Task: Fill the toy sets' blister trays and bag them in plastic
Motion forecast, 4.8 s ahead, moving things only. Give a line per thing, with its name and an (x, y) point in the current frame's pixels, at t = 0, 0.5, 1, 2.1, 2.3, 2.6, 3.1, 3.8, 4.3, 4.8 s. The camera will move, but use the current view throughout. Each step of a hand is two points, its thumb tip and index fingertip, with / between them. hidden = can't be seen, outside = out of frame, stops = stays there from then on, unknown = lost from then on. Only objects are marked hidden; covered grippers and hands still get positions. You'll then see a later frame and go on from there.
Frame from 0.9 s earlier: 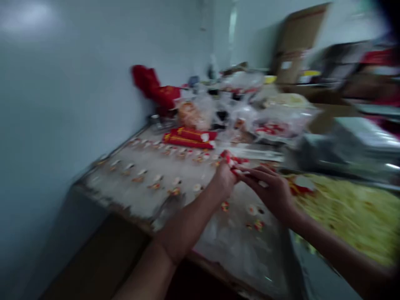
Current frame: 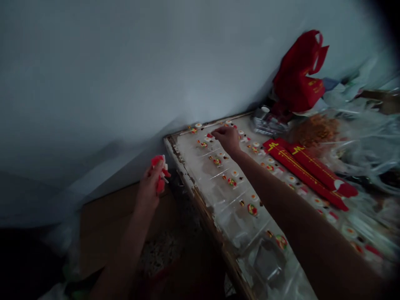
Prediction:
bunch of red toy popsicles: (160, 172) (171, 160) (180, 156) (189, 160) (191, 160) (200, 162) (208, 167) (223, 175) (193, 163) (202, 163)
red toy popsicle: hidden hidden hidden hidden hidden hidden (239, 157) (234, 160) (230, 162) (230, 162)
left hand: (162, 161)/(166, 164) (176, 151)/(176, 157) (187, 148)/(186, 152) (191, 152)/(193, 159) (193, 153)/(194, 159) (206, 153)/(205, 161) (216, 161)/(216, 164) (237, 168)/(233, 172) (205, 151)/(203, 153) (203, 166)/(202, 163)
right hand: (214, 133)/(213, 135) (200, 133)/(201, 135) (196, 135)/(196, 136) (214, 144)/(218, 145) (213, 146)/(218, 146) (209, 144)/(211, 147) (233, 158)/(239, 156) (232, 161)/(233, 161) (245, 181)/(249, 182) (255, 179)/(256, 183)

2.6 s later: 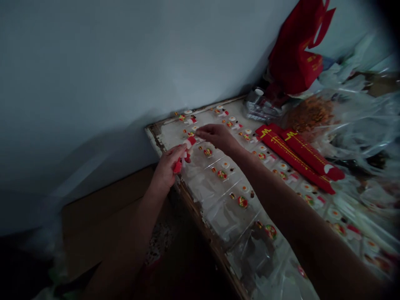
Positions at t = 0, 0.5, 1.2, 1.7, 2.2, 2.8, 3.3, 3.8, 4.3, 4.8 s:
bunch of red toy popsicles: (183, 155) (193, 160) (210, 168) (176, 157) (187, 156) (197, 154) (245, 180) (254, 210) (239, 183) (259, 203)
red toy popsicle: hidden (228, 147) (223, 150) (221, 152) stops
red toy popsicle: hidden hidden hidden hidden hidden hidden hidden (292, 222) (261, 203) (256, 202)
left hand: (189, 145)/(189, 153) (201, 154)/(202, 156) (225, 160)/(221, 164) (188, 142)/(188, 144) (189, 159)/(189, 155) (198, 157)/(190, 156) (259, 173)/(255, 177) (281, 212)/(281, 215) (252, 165)/(243, 176) (269, 196)/(269, 189)
right hand: (194, 134)/(197, 137) (222, 148)/(228, 145) (219, 152)/(222, 151) (235, 173)/(240, 173) (245, 170)/(247, 174) (273, 188)/(269, 191) (297, 206)/(286, 182) (311, 227)/(294, 209) (261, 199)/(265, 199) (281, 194)/(271, 193)

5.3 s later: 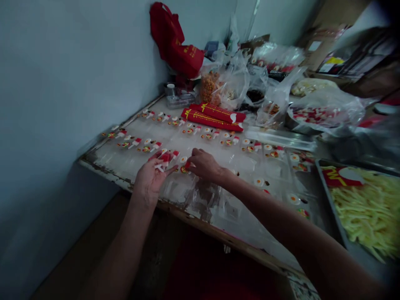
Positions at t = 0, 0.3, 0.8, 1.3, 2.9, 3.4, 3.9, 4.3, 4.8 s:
bunch of red toy popsicles: (162, 160) (172, 159) (196, 164) (218, 168) hidden hidden hidden hidden hidden
red toy popsicle: hidden hidden hidden hidden hidden hidden (328, 146) (316, 206) (317, 205)
left hand: (164, 162)/(161, 151) (173, 163)/(169, 152) (196, 163)/(194, 155) (221, 162)/(222, 154) (264, 159)/(254, 158) (230, 147)/(224, 146) unknown
right hand: (188, 165)/(188, 164) (196, 161)/(196, 157) (218, 166)/(221, 167) (223, 162)/(225, 161) (272, 186)/(276, 185) (313, 112)/(311, 117) (321, 142)/(319, 143) (321, 204)/(315, 205) (323, 222)/(310, 203)

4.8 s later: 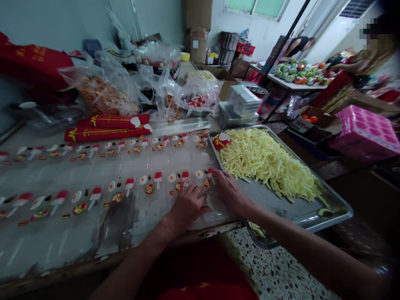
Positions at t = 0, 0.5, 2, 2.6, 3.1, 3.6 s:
red toy fries carton: (221, 140) (221, 140) (224, 164) (236, 192) (256, 195) (267, 183)
left hand: (210, 209)/(205, 198) (260, 142)/(280, 152) (228, 175)/(229, 151) (235, 201)/(241, 173) (247, 196)/(258, 186) (270, 195)/(277, 171)
right hand: (218, 182)/(209, 172) (268, 166)/(252, 156) (291, 194)/(277, 185) (260, 206)/(257, 210) (270, 191)/(265, 192) (288, 185)/(288, 180)

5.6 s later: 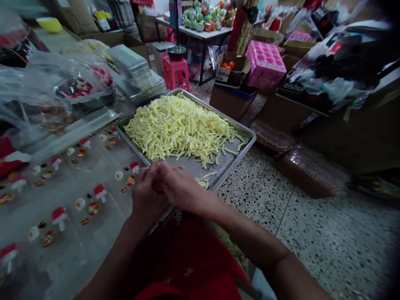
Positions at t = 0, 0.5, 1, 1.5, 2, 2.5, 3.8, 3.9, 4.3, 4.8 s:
red toy fries carton: (159, 185) (166, 176) (170, 183) (177, 173) (133, 189) (112, 150) (124, 158) stops
stack of red fries cartons: outside outside outside outside outside outside outside outside outside (78, 151)
left hand: (168, 181)/(161, 161) (176, 182)/(165, 156) (177, 190)/(167, 163) (179, 182)/(170, 158) (139, 190)/(118, 170) (116, 161)/(97, 144) unknown
right hand: (166, 179)/(157, 172) (206, 162)/(203, 164) (192, 169)/(190, 166) (176, 166)/(180, 166) (126, 189)/(124, 191) (110, 150)/(115, 149) (121, 165)/(122, 166) (112, 172)/(113, 175) (50, 148)/(58, 150) (121, 135)/(124, 139)

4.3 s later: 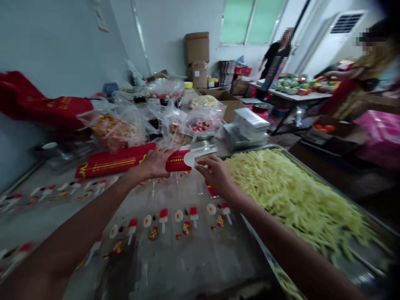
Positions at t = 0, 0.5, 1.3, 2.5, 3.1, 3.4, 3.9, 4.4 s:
stack of red fries cartons: (169, 162) (206, 176) (223, 180) (217, 180) stops
red toy fries carton: hidden hidden (291, 188) (248, 201) stops
red toy fries carton: hidden hidden hidden (247, 207) (248, 218) (259, 226) (254, 227) (303, 281)
left hand: (169, 173)/(176, 150) (239, 188)/(241, 163) (271, 205)/(273, 173) (256, 220)/(251, 187) (255, 230)/(250, 194) (265, 244)/(261, 203) (260, 246)/(257, 205) (293, 282)/(303, 245)
right hand: (200, 169)/(199, 170) (238, 175)/(235, 178) (317, 199)/(311, 200) (309, 262)/(296, 247) (301, 258)/(293, 244) (289, 255)/(287, 254) (288, 255)/(279, 254) (321, 289)/(307, 282)

